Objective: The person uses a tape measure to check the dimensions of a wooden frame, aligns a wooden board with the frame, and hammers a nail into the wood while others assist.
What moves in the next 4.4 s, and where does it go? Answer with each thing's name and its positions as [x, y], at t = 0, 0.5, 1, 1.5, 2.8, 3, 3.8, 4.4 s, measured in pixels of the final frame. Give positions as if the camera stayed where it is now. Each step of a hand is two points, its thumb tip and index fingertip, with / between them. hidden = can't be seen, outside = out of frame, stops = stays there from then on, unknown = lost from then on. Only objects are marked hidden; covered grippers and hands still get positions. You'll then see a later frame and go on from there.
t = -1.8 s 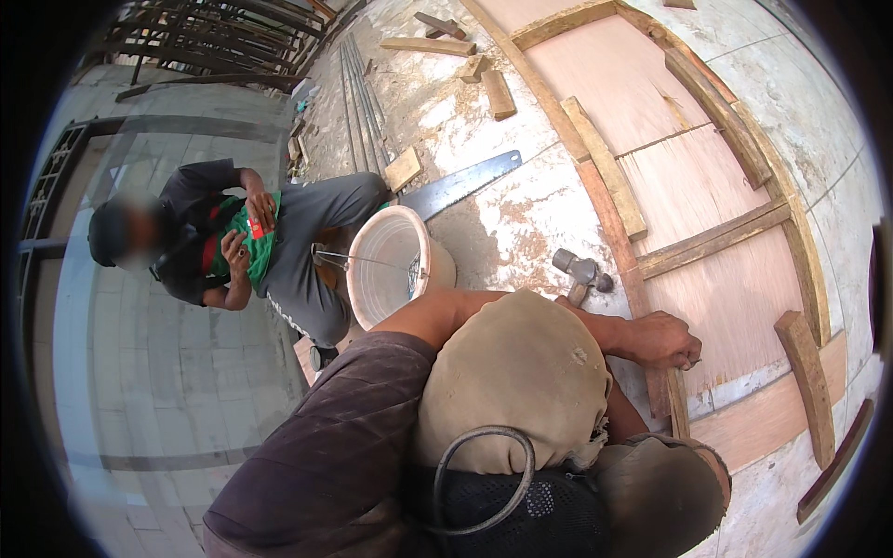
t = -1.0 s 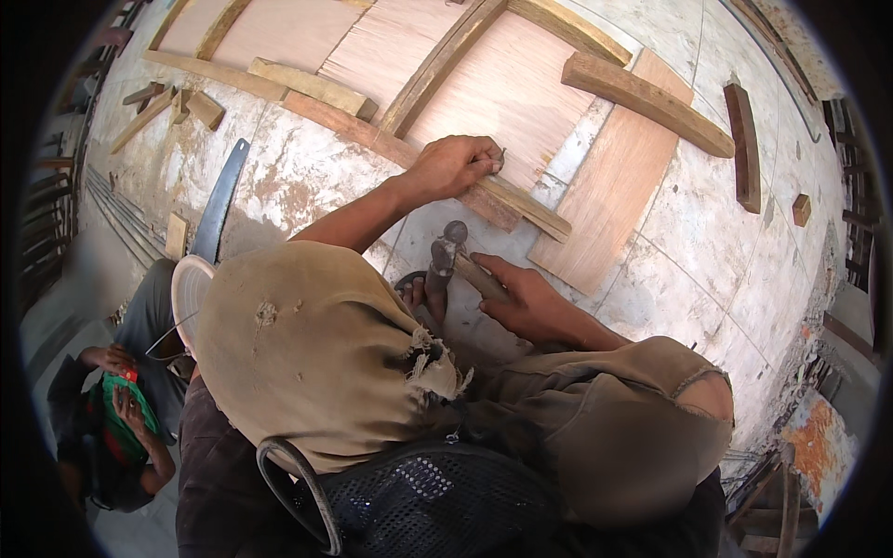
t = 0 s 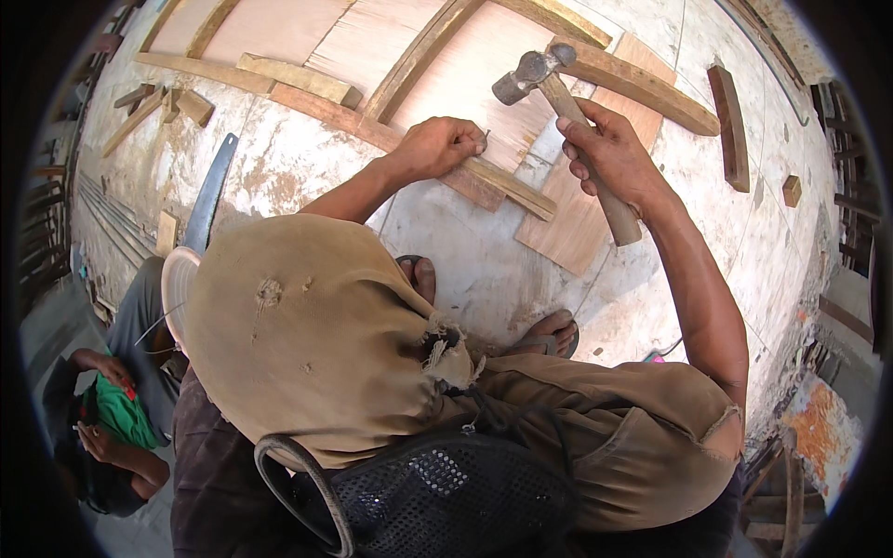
ball-peen hammer with wooden handle: [565, 112] [568, 145] [565, 162] [552, 140] [468, 101] [479, 103] [485, 108] [549, 111]
left hand: [477, 149]/[475, 151] [477, 153]/[475, 149] [449, 203]/[467, 154] [455, 194]/[467, 158] [451, 197]/[460, 162] [448, 196]/[461, 161] [451, 199]/[480, 158] [447, 199]/[478, 162]
right hand: [557, 130]/[548, 129] [563, 158]/[557, 153] [559, 175]/[554, 168] [549, 155]/[544, 142] [457, 129]/[468, 105] [468, 125]/[477, 105] [489, 132]/[495, 113] [539, 122]/[540, 113]

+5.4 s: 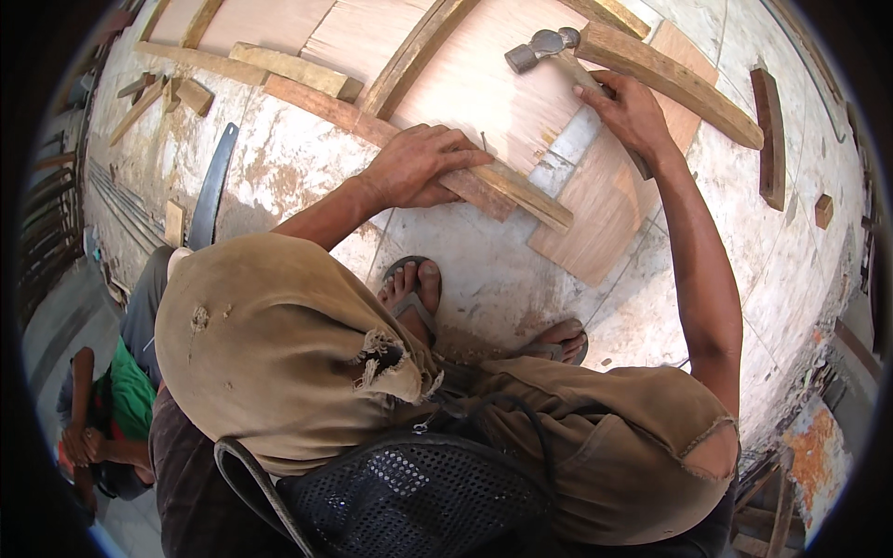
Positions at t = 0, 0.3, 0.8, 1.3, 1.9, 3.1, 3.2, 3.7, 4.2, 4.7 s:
ball-peen hammer with wooden handle: [582, 78] [586, 89] [586, 89] [586, 89] [586, 89] [590, 108] [590, 108] [597, 109] [600, 112] [584, 137]
short narrow wooden board: [516, 188] [517, 189] [517, 188] [514, 186] [496, 178] [518, 189] stops
left hand: [454, 195]/[491, 156] [458, 195]/[489, 158] [454, 195]/[485, 157] [458, 191]/[467, 148] [457, 191]/[471, 148] [452, 195]/[484, 148] stops
right hand: [577, 91]/[584, 78] [485, 133]/[504, 144] [490, 135]/[493, 139] [490, 134]/[492, 135] [486, 142]/[492, 142] [594, 139]/[601, 130] [597, 144]/[601, 129] [603, 147]/[608, 116] [604, 155]/[612, 123] [593, 171]/[598, 133]

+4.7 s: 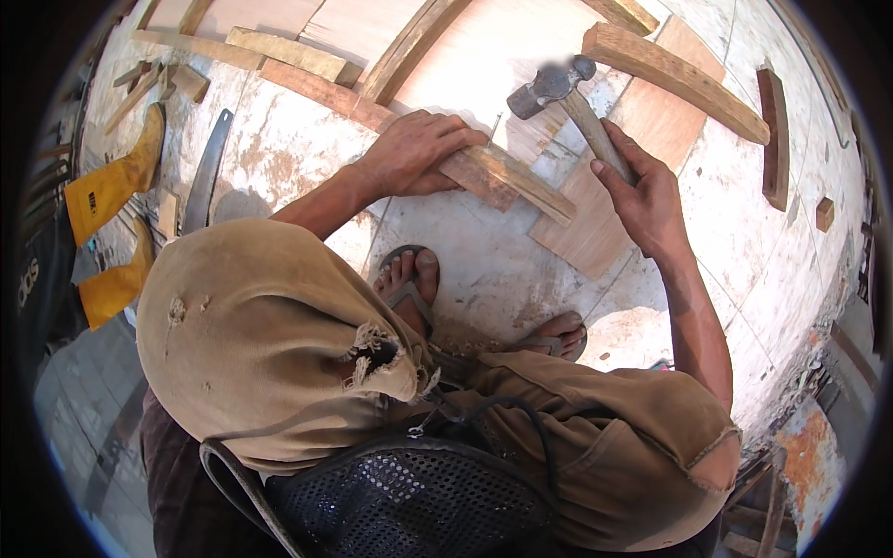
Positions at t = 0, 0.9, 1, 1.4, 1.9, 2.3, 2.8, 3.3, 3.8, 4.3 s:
ball-peen hammer with wooden handle: [590, 128] [579, 71] [588, 53] [590, 70] [596, 74] [603, 67] [590, 88] [611, 67] [607, 67] [607, 74]
left hand: [456, 184]/[485, 137] [450, 184]/[480, 142] [453, 185]/[483, 143] [451, 187]/[482, 145] [455, 183]/[478, 140] [456, 182]/[469, 138] [453, 185]/[466, 141] [453, 184]/[460, 145] stops
right hand: [598, 163]/[605, 125] [605, 94]/[591, 67] [606, 81]/[592, 55] [599, 101]/[596, 68] [608, 104]/[607, 74] [603, 105]/[606, 71] [602, 122]/[600, 90] [611, 96]/[617, 66] stops

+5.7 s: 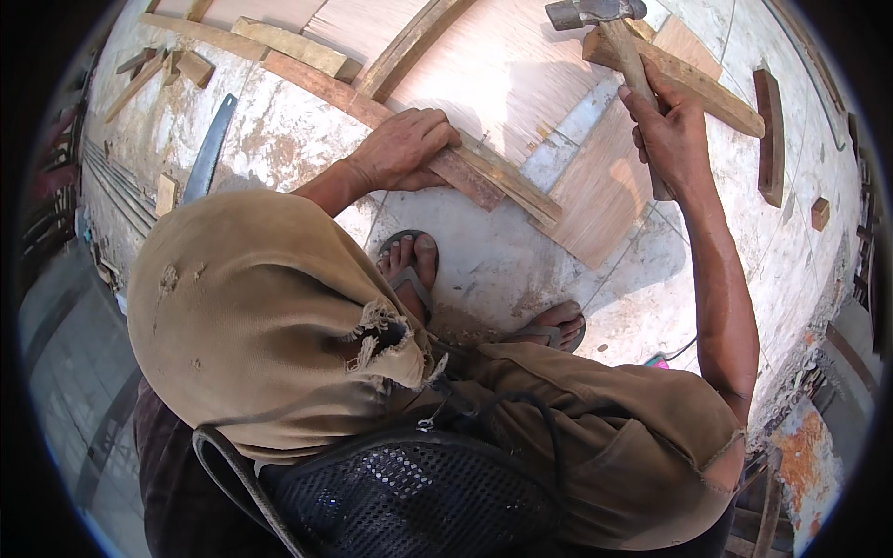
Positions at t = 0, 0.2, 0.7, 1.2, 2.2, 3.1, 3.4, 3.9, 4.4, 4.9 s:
ball-peen hammer with wooden handle: [628, 61] [554, 133] [555, 139] [542, 140] [536, 158] [601, 94] [541, 161] [541, 152] [523, 178] [522, 194]
short narrow wooden board: [507, 179] [499, 179] [498, 184] [499, 184] [494, 191] [485, 194] [486, 201] [483, 201] [473, 204] [470, 212]
left hand: [444, 178]/[452, 141] [435, 184]/[446, 147] [433, 184]/[442, 147] [432, 185]/[445, 148] [429, 190]/[440, 154] [423, 196]/[433, 160] [421, 200]/[430, 164] [419, 203]/[430, 166] [411, 204]/[423, 171] [409, 206]/[423, 173]
right hand: [620, 93]/[630, 66] [576, 165]/[568, 128] [579, 153]/[572, 111] [562, 166]/[557, 124] [571, 158]/[575, 108] [585, 143]/[601, 104] [561, 197]/[563, 154] [557, 203]/[557, 153] [539, 218]/[541, 171] [538, 236]/[543, 189]

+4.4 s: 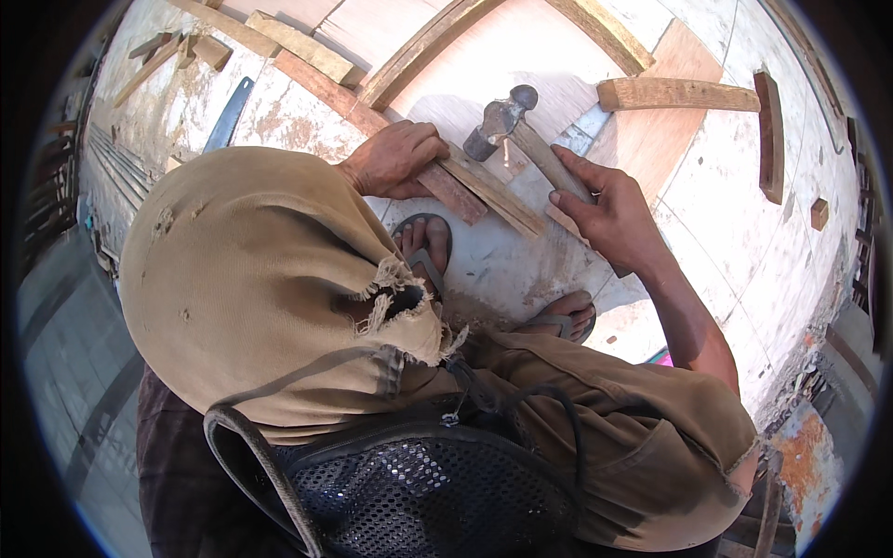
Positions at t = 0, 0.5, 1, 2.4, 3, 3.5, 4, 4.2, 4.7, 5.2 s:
ball-peen hammer with wooden handle: [543, 158] [541, 175] [550, 174] [532, 163] [500, 193] [498, 194] [664, 222] [704, 282] [673, 323] [648, 316]
short narrow wooden board: [490, 188] [487, 196] [495, 197] [469, 206] [463, 211] [460, 214] [497, 197] [550, 167] [568, 159] [567, 157]
left hand: [428, 187]/[443, 153] [425, 190]/[443, 154] [434, 188]/[452, 155] [414, 198]/[427, 160] [404, 203]/[419, 164] [404, 203]/[418, 164] [431, 198]/[466, 154] [494, 174]/[519, 133] [524, 178]/[551, 135] [520, 170]/[551, 134]
right hand: [560, 195]/[560, 153] [557, 215]/[560, 172] [562, 213]/[568, 168] [535, 213]/[548, 164] [516, 240]/[520, 190] [511, 241]/[515, 191] [643, 270]/[673, 239] [678, 309]/[707, 296] [658, 331]/[676, 332] [633, 329]/[647, 327]

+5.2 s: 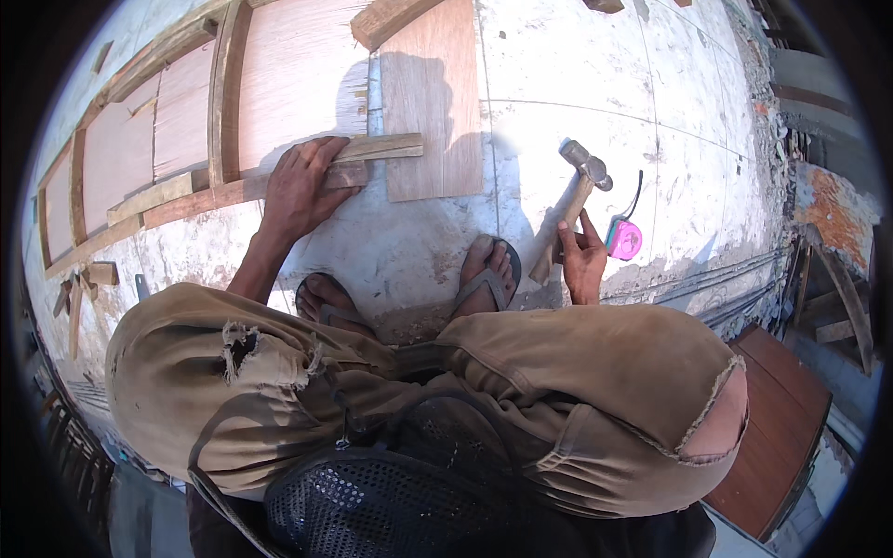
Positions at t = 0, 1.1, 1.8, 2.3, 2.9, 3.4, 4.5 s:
short narrow wooden board: [366, 148] [343, 155] [343, 155] [343, 155] [343, 155] [343, 155] [365, 155]
pink and teal tape measure: [624, 240] [434, 236] [413, 237] [397, 207] [431, 229] [477, 233] [534, 175]
left hand: [347, 187]/[343, 139] [414, 249]/[423, 205] [391, 235]/[377, 187] [380, 211]/[389, 187] [397, 218]/[401, 195] [355, 191]/[352, 167] [327, 186]/[328, 141]
right hand: [563, 226]/[580, 212] [420, 264]/[433, 174] [405, 253]/[397, 211] [387, 253]/[398, 193] [416, 256]/[413, 200] [470, 257]/[456, 196] [521, 195]/[508, 158]

